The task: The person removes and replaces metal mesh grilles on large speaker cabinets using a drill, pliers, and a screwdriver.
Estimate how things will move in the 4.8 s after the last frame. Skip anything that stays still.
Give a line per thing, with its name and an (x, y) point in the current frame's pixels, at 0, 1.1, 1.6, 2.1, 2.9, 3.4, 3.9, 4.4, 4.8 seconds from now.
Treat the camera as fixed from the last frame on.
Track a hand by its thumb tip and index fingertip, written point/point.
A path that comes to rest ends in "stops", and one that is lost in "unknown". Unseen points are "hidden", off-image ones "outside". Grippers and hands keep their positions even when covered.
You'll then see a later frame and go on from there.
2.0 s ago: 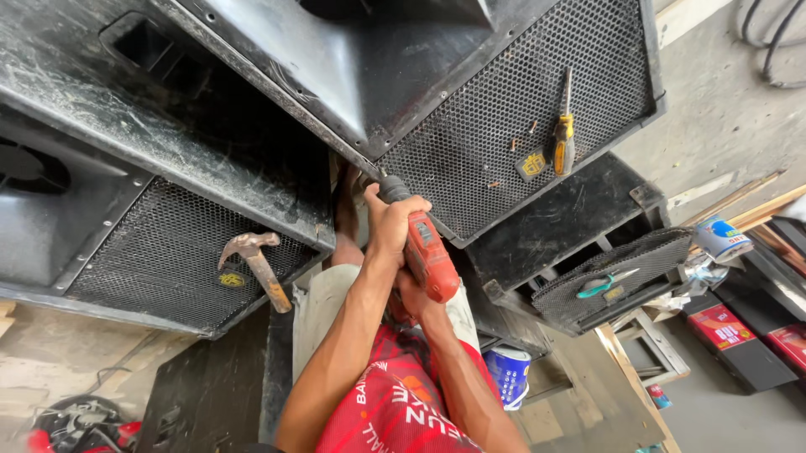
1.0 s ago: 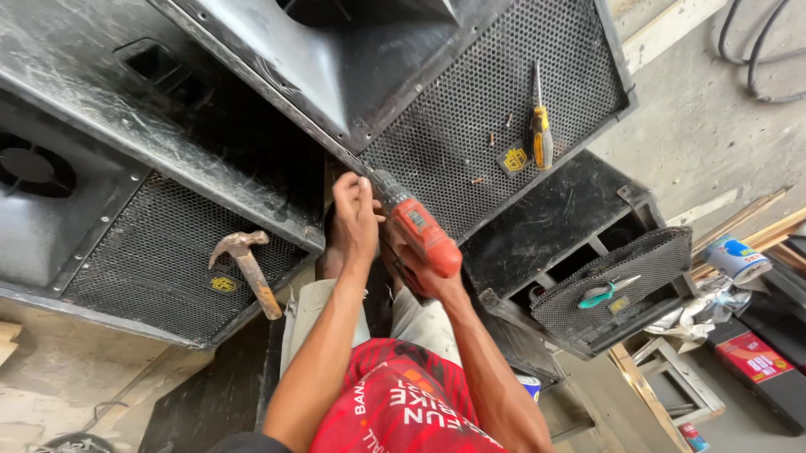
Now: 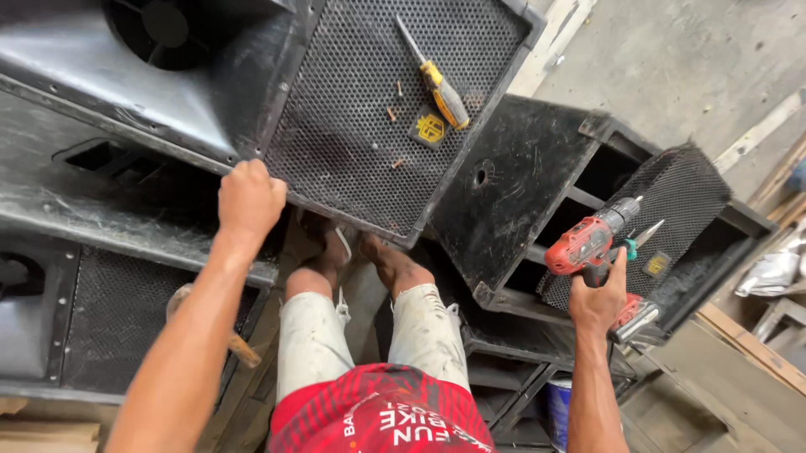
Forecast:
red cordless drill: (594, 249) (567, 258) stops
teal-handled needle-nose pliers: (633, 245) (633, 245) hidden hidden (521, 229) (446, 245) (450, 171) (421, 170) (417, 172)
right hand: (582, 278)/(625, 253) (642, 279)/(658, 277) unknown

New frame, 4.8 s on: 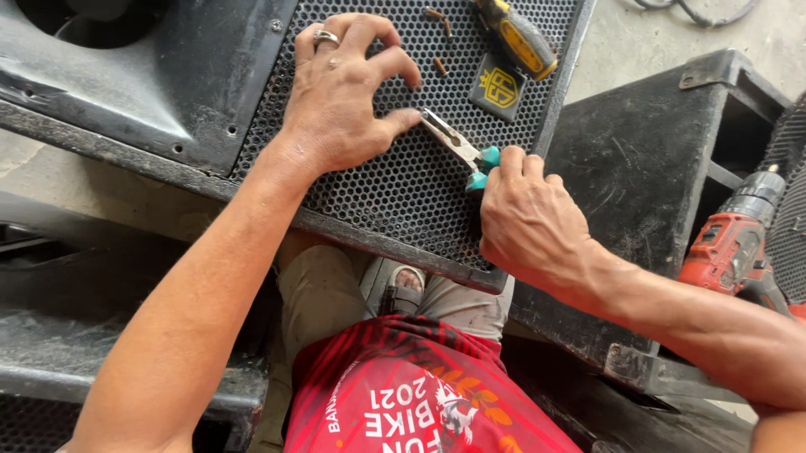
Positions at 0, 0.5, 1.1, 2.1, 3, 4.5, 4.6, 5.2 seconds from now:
teal-handled needle-nose pliers: (475, 159) (508, 102) (494, 143) (487, 115) (472, 145) (431, 175) (439, 172) (473, 163)
left hand: (420, 127)/(412, 99) (414, 138)/(402, 87) (415, 138)/(409, 105) (424, 139)/(414, 117) (421, 143)/(416, 115) (424, 138)/(392, 128) (427, 139)/(391, 129) (441, 140)/(393, 131)
right hand: (502, 213)/(508, 198) (558, 156)/(544, 130) (528, 192)/(531, 168) (532, 141)/(535, 122) (517, 193)/(519, 169) (448, 188)/(458, 237) (455, 183)/(472, 235) (494, 163)/(491, 207)

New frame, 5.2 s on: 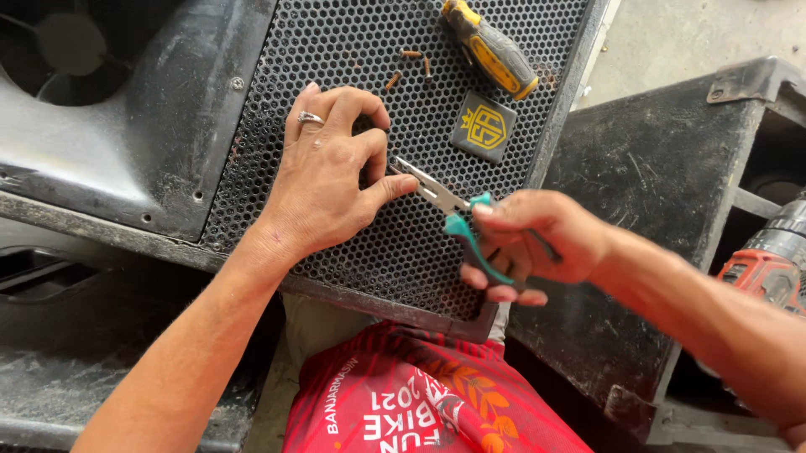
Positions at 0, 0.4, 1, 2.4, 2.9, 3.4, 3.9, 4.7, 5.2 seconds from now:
teal-handled needle-nose pliers: (461, 211) (517, 211) (481, 163) (467, 134) (458, 60) (500, 228) (446, 228) (420, 196) (420, 200)
left hand: (421, 197)/(369, 192) (414, 222)/(382, 181) (421, 215)/(411, 174) (406, 213)/(417, 170) (406, 199)/(388, 89) (391, 175)/(390, 147) (467, 280)/(415, 256) (421, 267)/(396, 245) (423, 266)/(405, 249)
right hand: (479, 220)/(477, 265) (530, 260)/(537, 267) (531, 202)/(558, 188) (522, 144)/(522, 118) (578, 105)/(570, 104) (521, 279)/(511, 289) (453, 254)/(441, 314) (453, 226)/(461, 203) (451, 231)/(453, 202)

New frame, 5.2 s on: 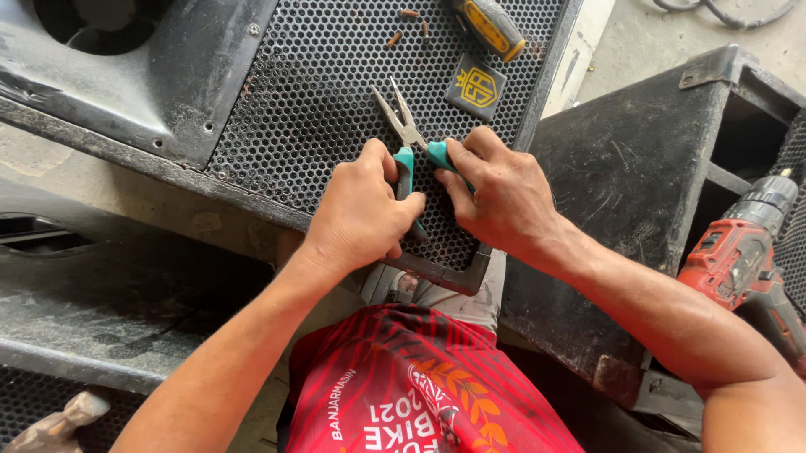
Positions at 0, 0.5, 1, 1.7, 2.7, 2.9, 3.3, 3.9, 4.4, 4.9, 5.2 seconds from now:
teal-handled needle-nose pliers: (416, 143) (420, 150) (428, 149) (438, 138) (433, 149) (443, 124) (429, 152) (442, 122) (428, 154) (421, 152) (443, 116)
left hand: (416, 203)/(400, 189) (410, 191)/(406, 204) (366, 114)/(410, 110) (361, 131)/(381, 66) (381, 136)/(398, 91) (377, 138)/(383, 98) (374, 135)/(394, 97) (369, 132)/(388, 103) (370, 130)/(398, 101) (377, 126)/(397, 116) (365, 128)/(387, 100)
right hand: (443, 179)/(445, 151) (396, 254)/(458, 145) (409, 226)/(469, 142) (424, 193)/(469, 135) (422, 202)/(466, 144) (460, 180)/(465, 103) (414, 215)/(464, 134) (464, 181)/(458, 100) (403, 218)/(460, 146) (397, 212)/(459, 141) (462, 178)/(455, 93)

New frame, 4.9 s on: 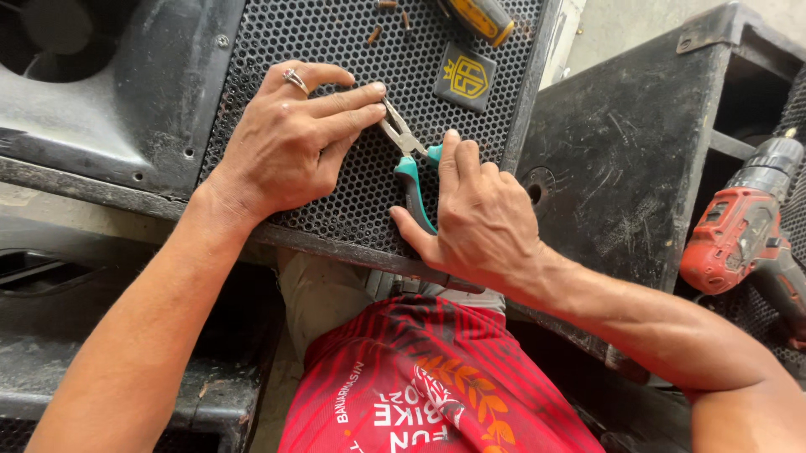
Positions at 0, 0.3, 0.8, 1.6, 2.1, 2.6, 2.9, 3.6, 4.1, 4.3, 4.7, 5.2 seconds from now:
teal-handled needle-nose pliers: (414, 151) (433, 110) (423, 141) (424, 143) (419, 153) (436, 120) (423, 145) (422, 139) (431, 110) (427, 141) (433, 111) (427, 144)
left hand: (365, 130)/(386, 117) (353, 133)/(374, 102) (366, 128)/(386, 111) (361, 128)/(377, 114) (356, 127)/(383, 107) (345, 126)/(370, 87) (373, 146)/(383, 118) (363, 117)/(369, 110) (359, 124)/(369, 87) (370, 132)/(391, 110) (369, 135)/(381, 112) (373, 143)/(386, 105)
right hand: (396, 215)/(453, 135) (459, 173)/(444, 84) (424, 208)/(458, 125) (420, 204)/(456, 137) (406, 215)/(445, 131) (452, 176)/(435, 106) (420, 196)/(434, 114) (404, 194)/(459, 124) (449, 162)/(448, 75) (420, 209)/(462, 121) (457, 167)/(448, 83) (424, 203)/(457, 122)

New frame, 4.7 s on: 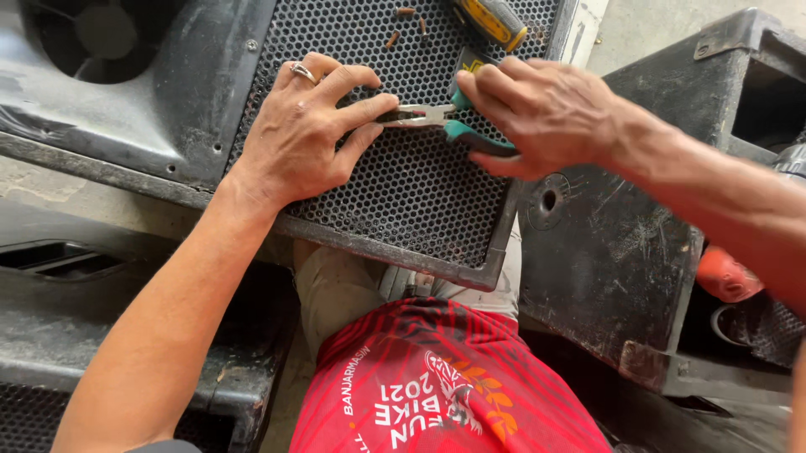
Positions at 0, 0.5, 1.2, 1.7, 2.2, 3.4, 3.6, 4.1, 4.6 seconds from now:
teal-handled needle-nose pliers: (446, 115) (439, 146) (444, 115) (490, 121) (426, 164) (425, 158) (444, 133) (434, 151) (447, 111)
left hand: (383, 136)/(395, 114) (388, 144)/(400, 108) (386, 140)/(392, 110) (387, 137)/(394, 80) (415, 165)/(410, 105) (393, 123)/(383, 113) (384, 125)/(374, 74) (391, 127)/(399, 114) (391, 138)/(391, 120)
right hand: (469, 169)/(461, 87) (436, 203)/(469, 124) (467, 157)/(467, 82) (487, 149)/(503, 173) (444, 186)/(423, 225) (413, 210)/(439, 145) (455, 183)/(445, 121) (433, 193)/(444, 135) (461, 148)/(439, 112)

